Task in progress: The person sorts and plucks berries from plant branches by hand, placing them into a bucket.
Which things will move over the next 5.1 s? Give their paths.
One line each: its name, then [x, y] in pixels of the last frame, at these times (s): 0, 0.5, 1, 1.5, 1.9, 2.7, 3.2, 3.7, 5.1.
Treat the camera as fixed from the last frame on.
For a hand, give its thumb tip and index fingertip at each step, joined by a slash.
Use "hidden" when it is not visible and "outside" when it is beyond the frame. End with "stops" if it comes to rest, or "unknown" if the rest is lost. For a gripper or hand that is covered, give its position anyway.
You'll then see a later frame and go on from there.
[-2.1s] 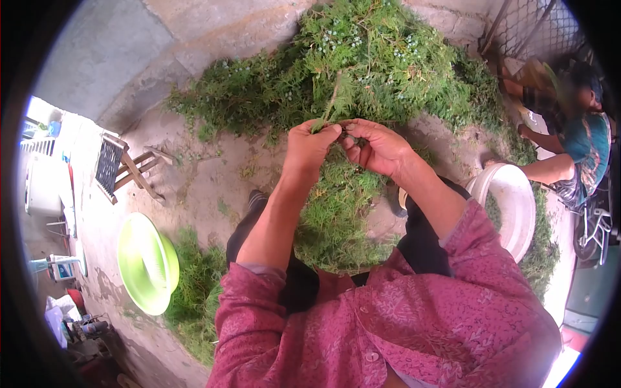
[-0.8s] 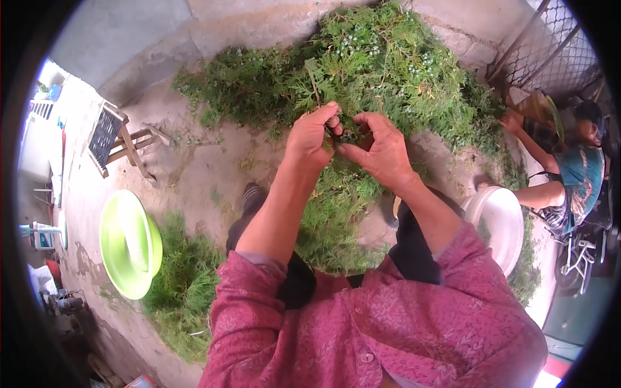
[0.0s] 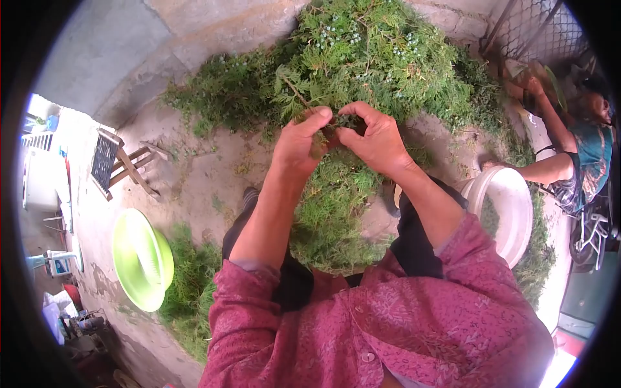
small green cypress sprig: [315, 114] [318, 116] [324, 119] [321, 118] [301, 110] [301, 114] [295, 112] [291, 115] hidden
left hand: [322, 110]/[328, 111] [327, 116]/[328, 117] [332, 124]/[335, 124] [337, 127]/[339, 135] [318, 121]/[320, 131] [312, 114]/[316, 124] [310, 114]/[315, 123] [297, 111]/[303, 119] [286, 197]/[282, 190]
right hand: [339, 134]/[343, 117] [340, 135]/[344, 114] [338, 133]/[342, 119] [341, 119]/[345, 121] [367, 99]/[365, 99] [358, 117]/[357, 124] [327, 139]/[333, 135] [354, 147]/[352, 153] [332, 205]/[336, 196]

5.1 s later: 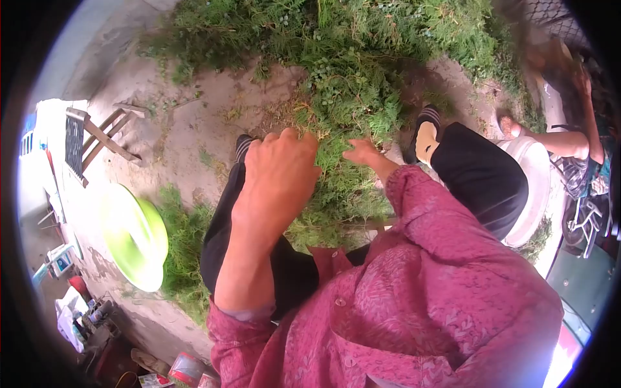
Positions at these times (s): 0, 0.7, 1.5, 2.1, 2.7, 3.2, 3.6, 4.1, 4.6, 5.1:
forked cypress branch with berries: hidden hidden hidden hidden hidden [362, 115] [414, 104] [410, 106] [413, 95] [417, 84]
left hand: [309, 164]/[302, 153] [309, 167]/[299, 153] [337, 186]/[339, 174] [344, 194]/[337, 182] [341, 193]/[337, 179] [329, 151]/[322, 137] [418, 120]/[415, 84] [398, 110]/[398, 104] [336, 81]/[336, 76] [398, 74]/[386, 80]
right hand: [346, 155]/[350, 143] [361, 138]/[365, 138] [342, 131]/[341, 132] [334, 106]/[334, 99] [323, 124]/[324, 124] [373, 87]/[377, 90] [430, 70]/[435, 81] [427, 98]/[426, 100] [500, 121]/[479, 133] [454, 80]/[450, 79]

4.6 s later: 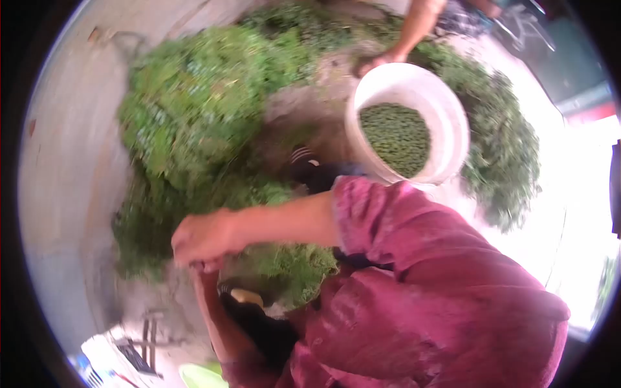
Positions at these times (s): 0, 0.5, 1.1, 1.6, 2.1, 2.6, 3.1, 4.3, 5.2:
forked cypress branch with berries: [195, 250] [187, 248] [176, 254] [187, 266] [197, 256] [182, 254] [174, 253] [165, 252] [172, 263]
handful of green berries: hidden hidden [164, 244] [170, 237] [177, 242] hidden hidden hidden hidden
left hand: [198, 242]/[197, 238] [186, 242]/[190, 246] [178, 249]/[186, 250] [161, 250]/[174, 239] [178, 245]/[185, 243] [166, 254]/[173, 254] [164, 253]/[167, 253] [185, 256]/[182, 248] [169, 260]/[170, 253]
right hand: [184, 261]/[196, 266] [176, 247]/[182, 239] [154, 243]/[158, 247] [147, 216]/[161, 239] [163, 233]/[168, 239] [165, 234]/[165, 234] [185, 264]/[182, 251] [169, 283]/[174, 282] [178, 274]/[175, 262]

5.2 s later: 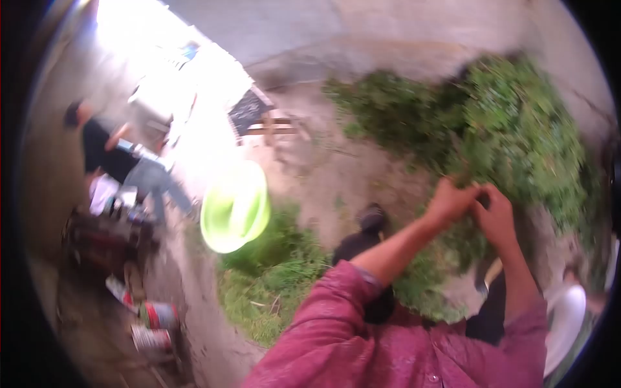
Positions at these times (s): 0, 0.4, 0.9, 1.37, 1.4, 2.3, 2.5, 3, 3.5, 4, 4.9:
forked cypress branch with berries: [474, 189] [463, 177] [464, 180] [459, 173] [459, 172] [467, 180] [461, 170] [460, 161] [506, 190] [502, 208] [462, 163]
left hand: [476, 186]/[475, 182] [465, 181]/[465, 177] [465, 182]/[464, 178] [465, 175]/[464, 172] [464, 173]/[463, 171] [470, 159]/[473, 169] [467, 154]/[468, 158] [459, 148]/[458, 151] [492, 195]/[490, 181] [495, 206]/[486, 166] [456, 144]/[454, 144]
right hand: [472, 201]/[477, 194] [470, 204]/[476, 205] [469, 198]/[470, 201] [468, 210]/[469, 209] [469, 215]/[470, 213] [549, 260]/[555, 249] [466, 234]/[477, 214] [458, 246]/[458, 247] [548, 181]/[540, 177] [519, 184]/[516, 194] [522, 198]/[517, 196]

